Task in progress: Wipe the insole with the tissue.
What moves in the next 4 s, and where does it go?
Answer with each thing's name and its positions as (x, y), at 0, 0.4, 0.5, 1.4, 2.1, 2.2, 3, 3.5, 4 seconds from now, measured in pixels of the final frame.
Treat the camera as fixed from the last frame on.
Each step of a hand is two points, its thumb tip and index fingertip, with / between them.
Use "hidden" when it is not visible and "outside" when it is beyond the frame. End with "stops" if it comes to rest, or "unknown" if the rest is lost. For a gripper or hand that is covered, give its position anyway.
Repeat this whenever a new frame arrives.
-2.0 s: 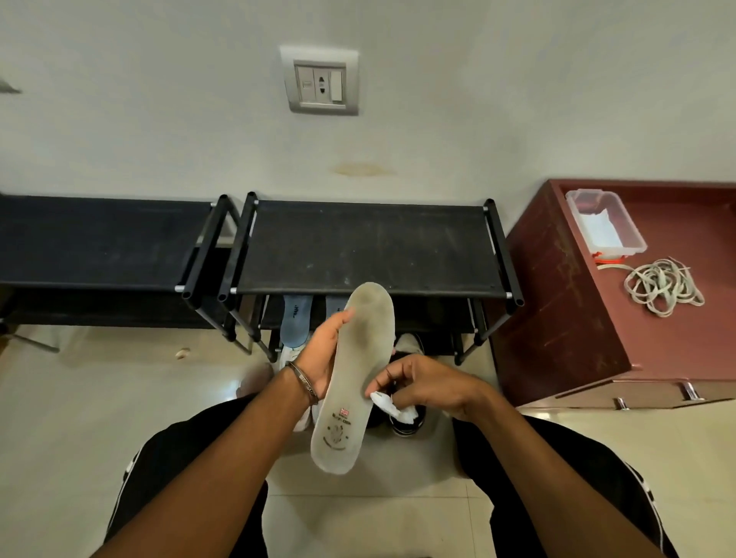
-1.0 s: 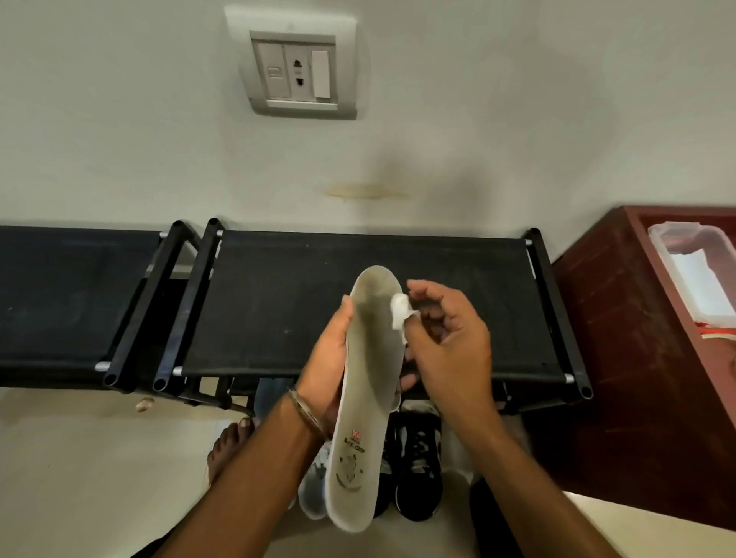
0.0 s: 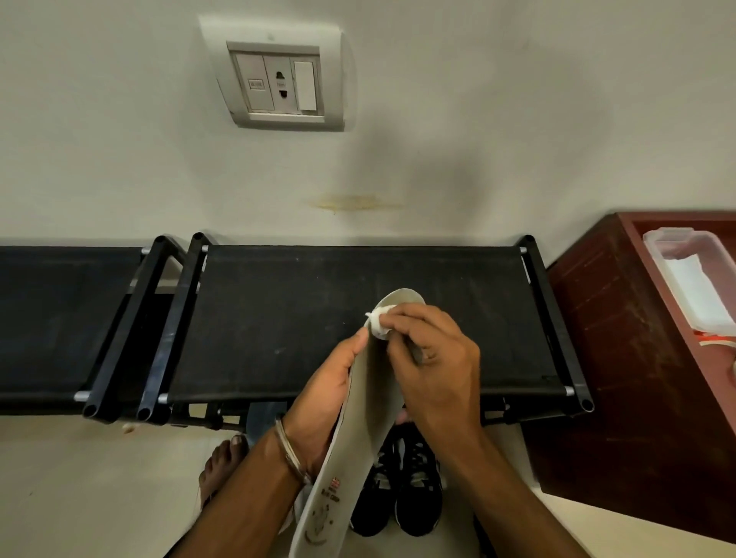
grey shoe insole with red logo: (361, 420) (362, 428) (361, 431) (360, 436) (362, 437) (356, 437) (363, 436) (363, 440) (357, 434)
crumpled white tissue: (379, 321) (384, 314) (380, 319) (378, 330) (398, 324) (412, 319) (403, 317) (388, 318) (382, 324)
left hand: (372, 329)/(418, 339) (362, 328)/(415, 336) (365, 333)/(410, 333) (369, 332)/(418, 341) (368, 335)/(417, 350) (360, 335)/(413, 350) (377, 339)/(417, 359) (377, 336)/(416, 356) (367, 329)/(411, 344)
right hand: (398, 327)/(391, 313) (384, 327)/(388, 313) (384, 332)/(387, 319) (392, 339)/(383, 329) (410, 332)/(399, 325) (425, 322)/(420, 312) (411, 327)/(406, 313) (406, 328)/(399, 317) (392, 338)/(385, 326)

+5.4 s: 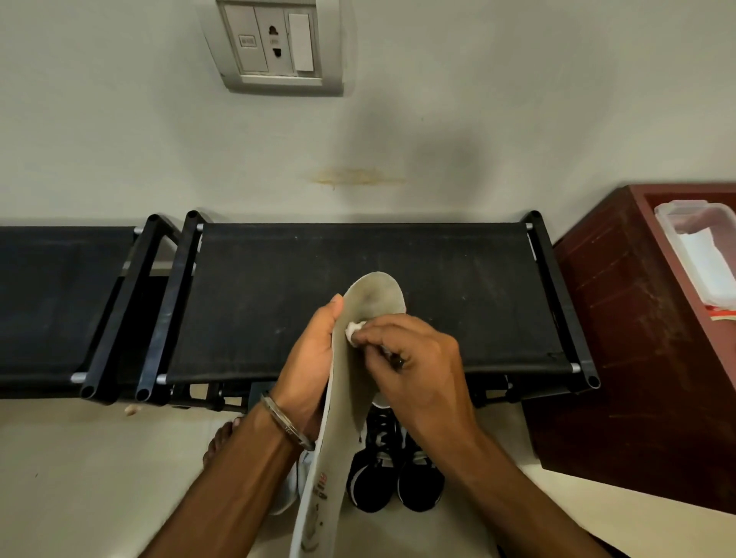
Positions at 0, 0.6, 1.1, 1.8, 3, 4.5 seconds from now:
grey shoe insole with red logo: (345, 407) (353, 406) (350, 407) (350, 407) (325, 402) (332, 405)
crumpled white tissue: (355, 333) (391, 307) (390, 309) (398, 302) (343, 342) (351, 319)
right hand: (368, 345)/(358, 333) (404, 319)/(393, 311) (400, 326)/(387, 320) (412, 309)/(407, 302) (356, 350)/(344, 346) (377, 323)/(366, 311)

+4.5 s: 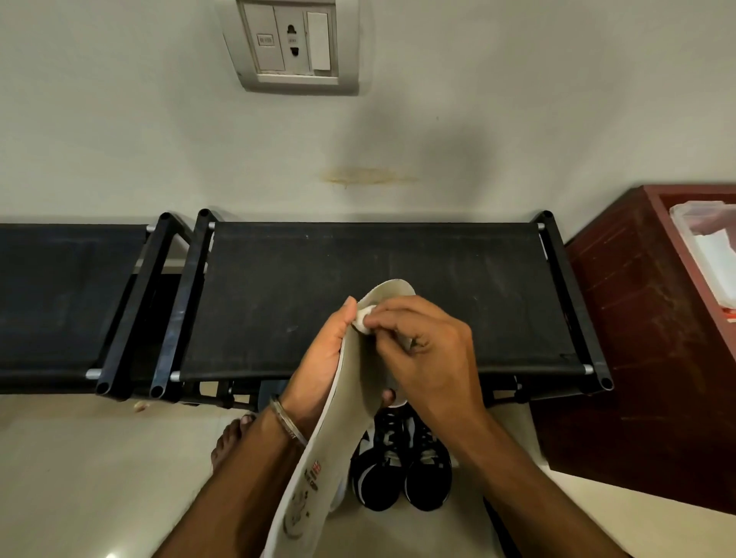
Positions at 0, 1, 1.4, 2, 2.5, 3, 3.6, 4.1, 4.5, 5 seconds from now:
grey shoe insole with red logo: (347, 405) (349, 408) (358, 407) (371, 391) (367, 384) (363, 378) (359, 376) (357, 378) (360, 383) (361, 385)
crumpled white tissue: (365, 319) (360, 324) (416, 287) (420, 291) (403, 299) (404, 305) (416, 306) (418, 299) (403, 295) (415, 289)
left hand: (362, 299)/(418, 319) (359, 303)/(414, 318) (360, 310)/(409, 322) (378, 320)/(419, 328) (365, 304)/(419, 319) (351, 298)/(411, 318) (350, 285)/(410, 313) (369, 295)/(424, 313) (368, 303)/(421, 321) (375, 306)/(424, 327)
right hand: (391, 323)/(381, 311) (376, 331)/(365, 319) (427, 300)/(421, 287) (429, 300)/(422, 288) (417, 309)/(408, 297) (406, 321)/(395, 311) (420, 325)/(407, 316) (422, 311)/(414, 303) (416, 305)/(409, 292) (427, 302)/(421, 288)

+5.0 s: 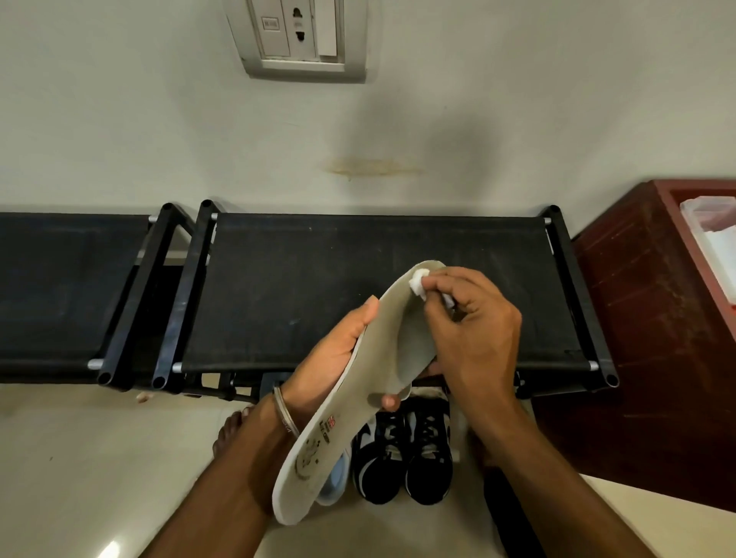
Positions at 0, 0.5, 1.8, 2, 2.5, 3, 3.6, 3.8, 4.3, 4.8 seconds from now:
grey shoe insole with red logo: (365, 379) (368, 383) (376, 334) (377, 335) (381, 332) (365, 325) (372, 331) (364, 329) (379, 357) (371, 370)
crumpled white tissue: (420, 282) (426, 278) (390, 306) (403, 305) (424, 285) (389, 315) (425, 304) (377, 341) (429, 299) (396, 312)
left hand: (380, 299)/(429, 320) (382, 300)/(435, 323) (369, 293)/(418, 307) (370, 292)/(421, 310) (370, 295)/(418, 306) (353, 287)/(403, 295) (360, 289)/(403, 300) (353, 290)/(402, 304) (392, 316)/(427, 313) (386, 299)/(430, 313)
right hand: (432, 295)/(426, 281) (439, 294)/(432, 277) (412, 315)/(404, 303) (407, 323)/(400, 312) (433, 296)/(430, 282) (410, 319)/(393, 314) (450, 314)/(426, 309) (406, 334)/(384, 342) (452, 302)/(432, 292) (416, 313)/(406, 301)

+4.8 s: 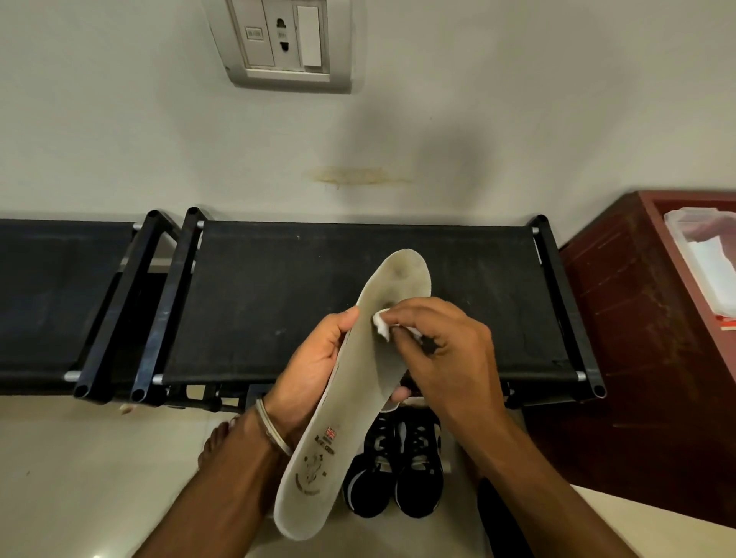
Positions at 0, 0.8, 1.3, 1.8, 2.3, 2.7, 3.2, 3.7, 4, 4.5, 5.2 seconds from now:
grey shoe insole with red logo: (355, 383) (356, 393) (354, 396) (350, 393) (351, 373) (386, 385) (346, 345) (360, 351) (355, 341) (373, 333) (354, 301)
crumpled white tissue: (382, 323) (371, 315) (407, 300) (361, 327) (338, 357) (405, 299) (319, 357) (349, 341) (341, 348) (373, 322) (329, 361)
left hand: (370, 311)/(415, 324) (371, 317)/(417, 334) (376, 318)/(419, 335) (358, 310)/(406, 326) (341, 296)/(394, 310) (380, 321)/(420, 327) (324, 293)/(374, 300) (340, 300)/(393, 310) (333, 295)/(384, 306) (359, 310)/(404, 317) (318, 290)/(369, 298)
right hand: (402, 324)/(392, 312) (393, 321)/(381, 309) (422, 307)/(411, 296) (373, 340)/(360, 326) (356, 362)/(344, 358) (418, 309)/(409, 294) (331, 370)/(321, 360) (360, 350)/(351, 341) (360, 355)/(350, 344) (381, 335)/(374, 323) (351, 369)/(340, 357)

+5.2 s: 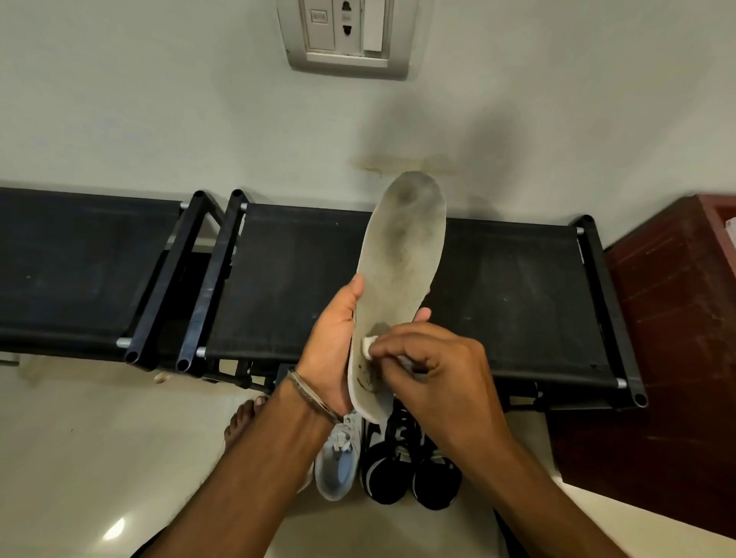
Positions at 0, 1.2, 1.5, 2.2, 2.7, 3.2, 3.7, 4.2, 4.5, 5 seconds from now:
grey shoe insole with red logo: (394, 290) (374, 261) (366, 262) (344, 256) (347, 260) (404, 292) (411, 300) (392, 294) (431, 305) (392, 300)
crumpled white tissue: (369, 346) (385, 336) (379, 346) (367, 357) (368, 362) (387, 330) (384, 337) (363, 367) (408, 322) (362, 385)
left hand: (361, 276)/(408, 288) (348, 273)/(400, 284) (338, 270)/(392, 280) (317, 265)/(375, 279) (318, 266)/(381, 280) (368, 289)/(432, 304) (384, 295)/(437, 312) (370, 288)/(423, 313) (398, 305)/(449, 317) (360, 289)/(421, 318)
right hand: (390, 356)/(381, 344) (390, 348)/(381, 336) (386, 358)/(378, 346) (382, 364)/(371, 355) (381, 370)/(370, 358) (399, 340)/(388, 329) (398, 343)/(387, 335) (381, 366)/(371, 362) (417, 330)/(410, 322) (377, 385)/(365, 382)

